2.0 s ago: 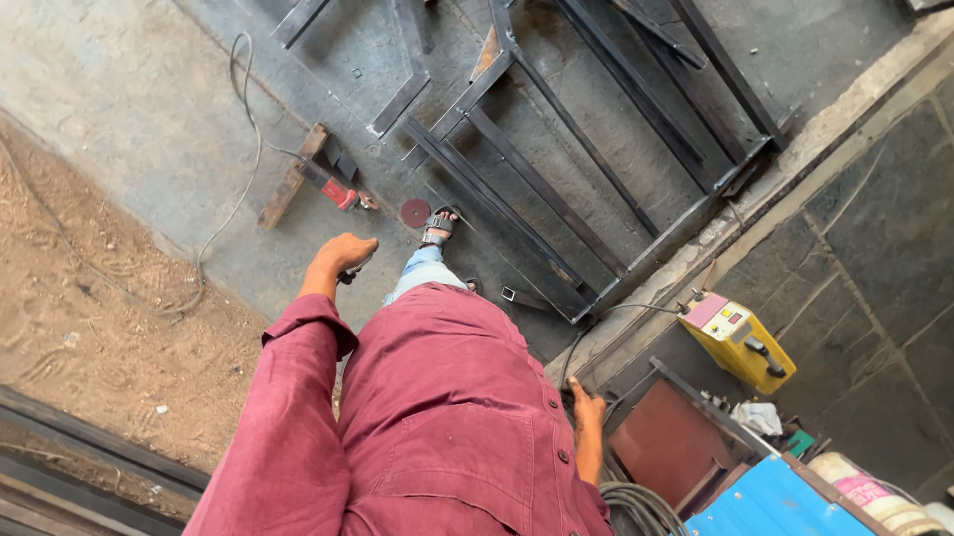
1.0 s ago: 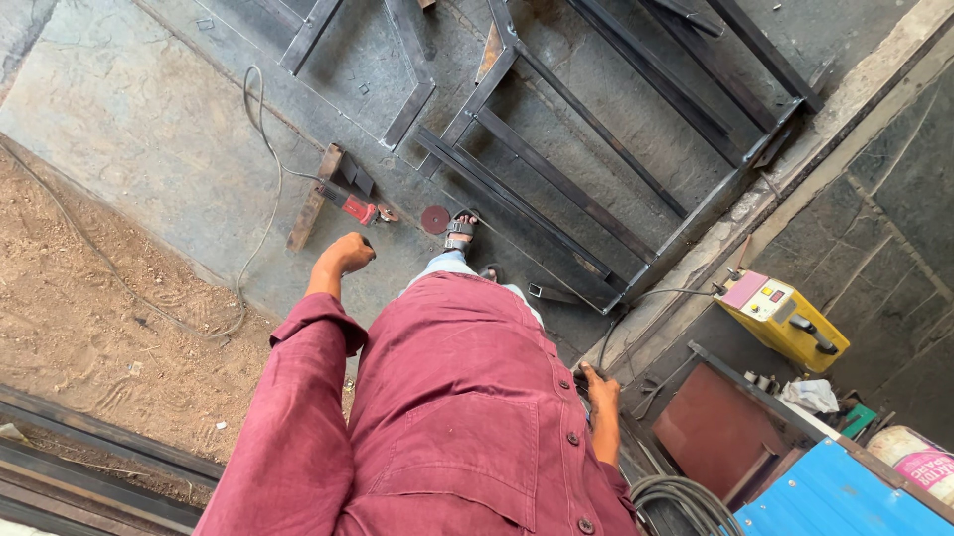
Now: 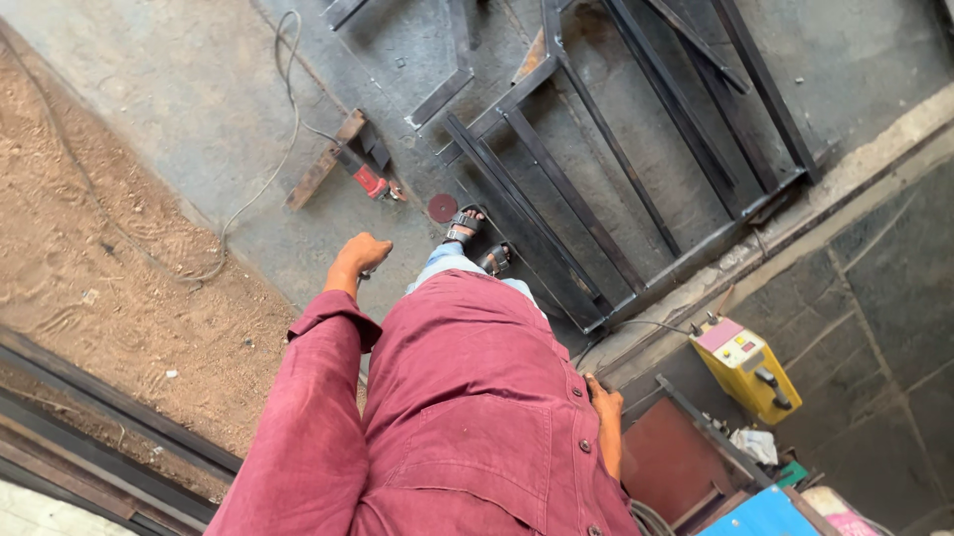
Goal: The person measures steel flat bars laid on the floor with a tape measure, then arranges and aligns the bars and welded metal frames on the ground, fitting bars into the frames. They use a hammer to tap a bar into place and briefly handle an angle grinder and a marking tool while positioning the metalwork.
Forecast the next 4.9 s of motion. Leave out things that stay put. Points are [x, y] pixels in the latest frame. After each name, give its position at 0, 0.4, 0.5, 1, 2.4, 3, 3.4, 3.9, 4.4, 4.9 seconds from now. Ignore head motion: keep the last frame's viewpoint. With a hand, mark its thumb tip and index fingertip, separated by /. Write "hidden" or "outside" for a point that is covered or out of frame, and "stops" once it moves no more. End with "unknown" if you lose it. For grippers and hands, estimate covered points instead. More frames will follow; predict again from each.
blue tape measure: [367, 270] [355, 275] [355, 274] [362, 268] [365, 258] [367, 261] [369, 263] [374, 243] [386, 233] hidden
black welding electrode holder: [590, 387] [584, 378] [583, 378] [582, 384] [583, 380] [576, 393] [571, 401] [565, 411] [562, 407] hidden
left hand: [393, 242]/[379, 256] [381, 246]/[372, 264] [381, 246]/[372, 264] [387, 240]/[378, 257] [400, 238]/[379, 252] [400, 243]/[382, 249] [404, 235]/[381, 253] [390, 246]/[382, 256] [397, 237]/[394, 231] [483, 196]/[496, 179]
right hand: [582, 360]/[591, 369] [575, 351]/[577, 354] [574, 352]/[579, 356] [578, 357]/[574, 360] [576, 354]/[576, 357] [571, 360]/[576, 365] [573, 359]/[580, 364] [566, 385]/[564, 385] [555, 396]/[558, 393] [556, 278]/[573, 260]

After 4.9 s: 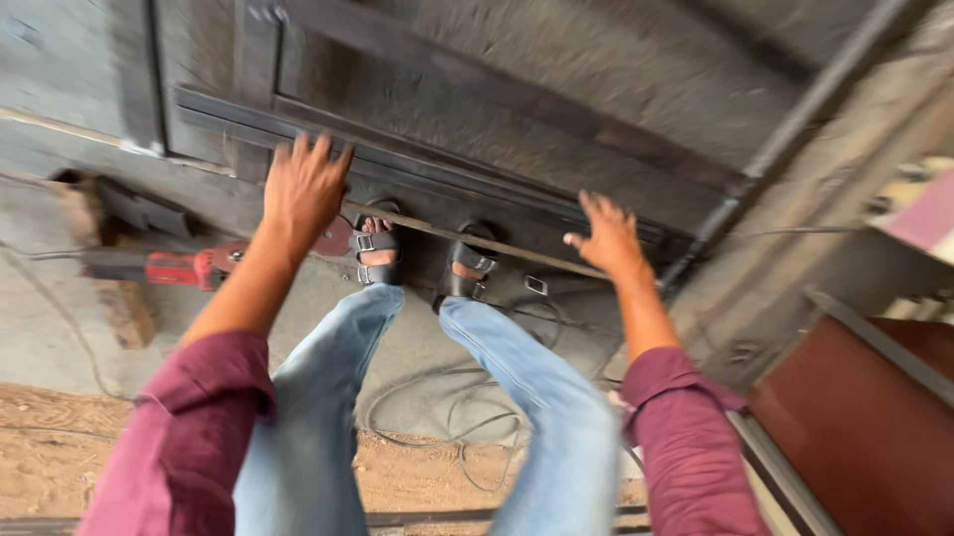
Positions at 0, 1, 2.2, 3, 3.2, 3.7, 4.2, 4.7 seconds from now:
blue tape measure: hidden hidden [306, 5] [310, 9] [309, 7] outside outside outside
long dark square steel bar: [440, 167] [522, 127] [476, 49] [498, 54] [510, 63] [498, 45] [508, 55] [512, 43]
left hand: [346, 192]/[346, 145] [397, 112]/[395, 98] [358, 17]/outside [360, 18]/[349, 2] [359, 19]/[350, 2] [360, 5]/outside [349, 8]/outside outside
right hand: [564, 241]/[582, 191] [609, 157]/[609, 131] [615, 111]/[628, 95] [640, 123]/[653, 101] [651, 130]/[665, 112] [653, 127]/[663, 112] [651, 135]/[660, 112] [651, 126]/[662, 99]

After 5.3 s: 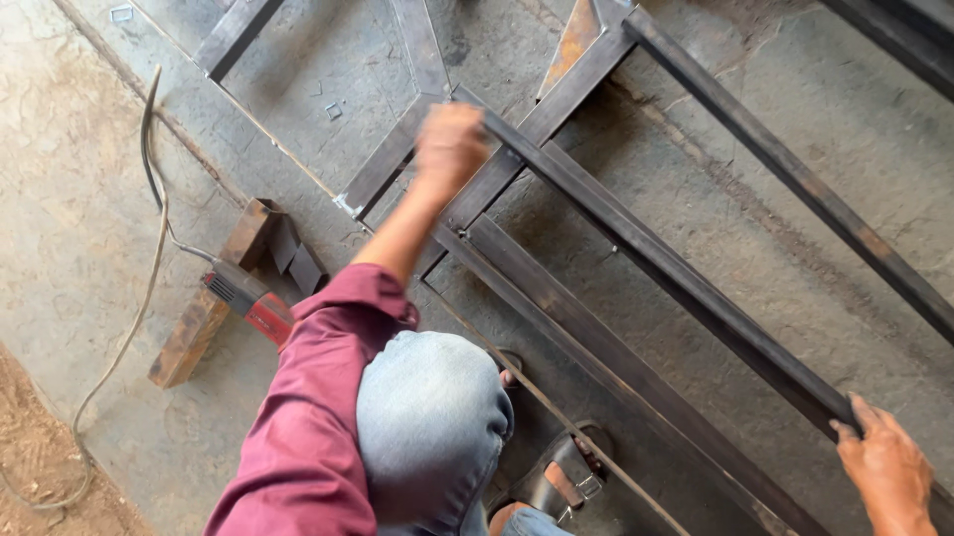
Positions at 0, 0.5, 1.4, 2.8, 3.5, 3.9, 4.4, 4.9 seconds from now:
blue tape measure: hidden hidden hidden [361, 198] [362, 201] [354, 199] [360, 177] [385, 170]
long dark square steel bar: [686, 278] [647, 249] [647, 249] [647, 249] [647, 249] [647, 249] [673, 247] [679, 248]
left hand: [471, 135]/[475, 131] [416, 167]/[378, 172] [442, 154]/[413, 121] [419, 177]/[380, 131] [416, 175]/[384, 133] [417, 179]/[375, 130] [393, 137]/[384, 129] [448, 148]/[422, 149]
right hand: [834, 415]/[853, 390] [808, 375]/[839, 344] outside outside [500, 5]/outside [506, 22]/outside [648, 254]/[661, 219] [651, 248]/[662, 217]

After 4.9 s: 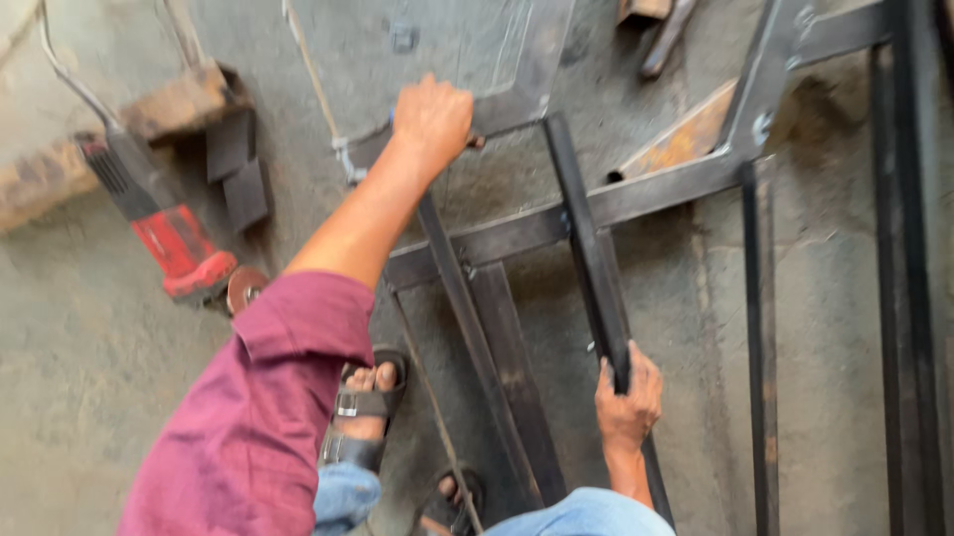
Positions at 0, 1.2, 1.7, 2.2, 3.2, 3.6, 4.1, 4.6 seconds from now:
blue tape measure: [396, 116] [415, 183] [421, 170] [428, 180] [430, 182] [430, 180] [430, 187] [435, 194]
long dark square steel bar: [613, 339] [620, 374] [771, 327] [678, 214] [665, 176] [665, 129] [647, 180] [654, 95]
left hand: [480, 138]/[450, 119] [463, 190]/[461, 182] [463, 175]/[487, 133] [469, 191]/[494, 140] [467, 196]/[493, 145] [473, 181]/[492, 144] [477, 187]/[496, 148] [480, 188]/[499, 151]
right hand: [607, 359]/[633, 342] [615, 426]/[644, 417] [742, 385]/[774, 386] [642, 296]/[665, 303] [595, 326]/[621, 312] [602, 223]/[643, 210] [583, 326]/[630, 311] [600, 242]/[624, 236]

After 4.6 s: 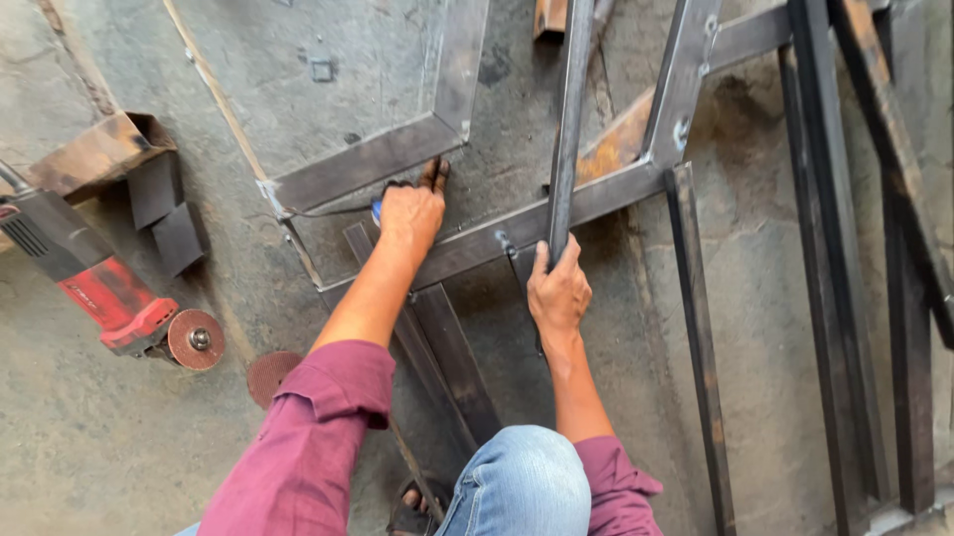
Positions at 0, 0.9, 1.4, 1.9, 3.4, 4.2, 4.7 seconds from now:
blue tape measure: [382, 210] [419, 207] [441, 200] [435, 199] [403, 204] [332, 181] [114, 371]
long dark square steel bar: [569, 112] [593, 40] [602, 20] [598, 35] [579, 62] [580, 69] [569, 59]
left hand: [426, 200]/[442, 162] [454, 198]/[471, 158] [476, 203]/[482, 183] [472, 201]/[477, 157] [442, 198]/[453, 157] [397, 190]/[394, 196] [142, 390]/[109, 368]
right hand: [542, 249]/[566, 240] [569, 203]/[600, 224] [579, 181]/[616, 198] [575, 179]/[616, 190] [542, 191]/[593, 189] [528, 198]/[592, 175] [520, 231]/[588, 201]

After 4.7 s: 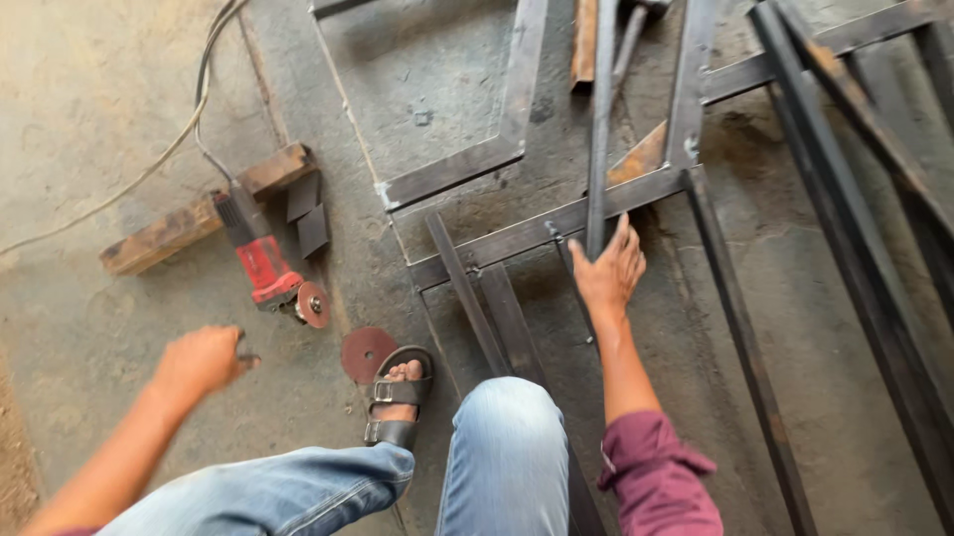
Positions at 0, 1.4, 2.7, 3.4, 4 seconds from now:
blue tape measure: [241, 347] hidden hidden [339, 268] [294, 234]
small angle-cut steel tube offcut: [313, 229] [313, 229] [317, 225] [330, 233] [275, 190]
right hand: [570, 245]/[627, 215] [635, 397]/[662, 365] [574, 216]/[611, 148] [521, 156]/[537, 97] [407, 196]/[403, 142]

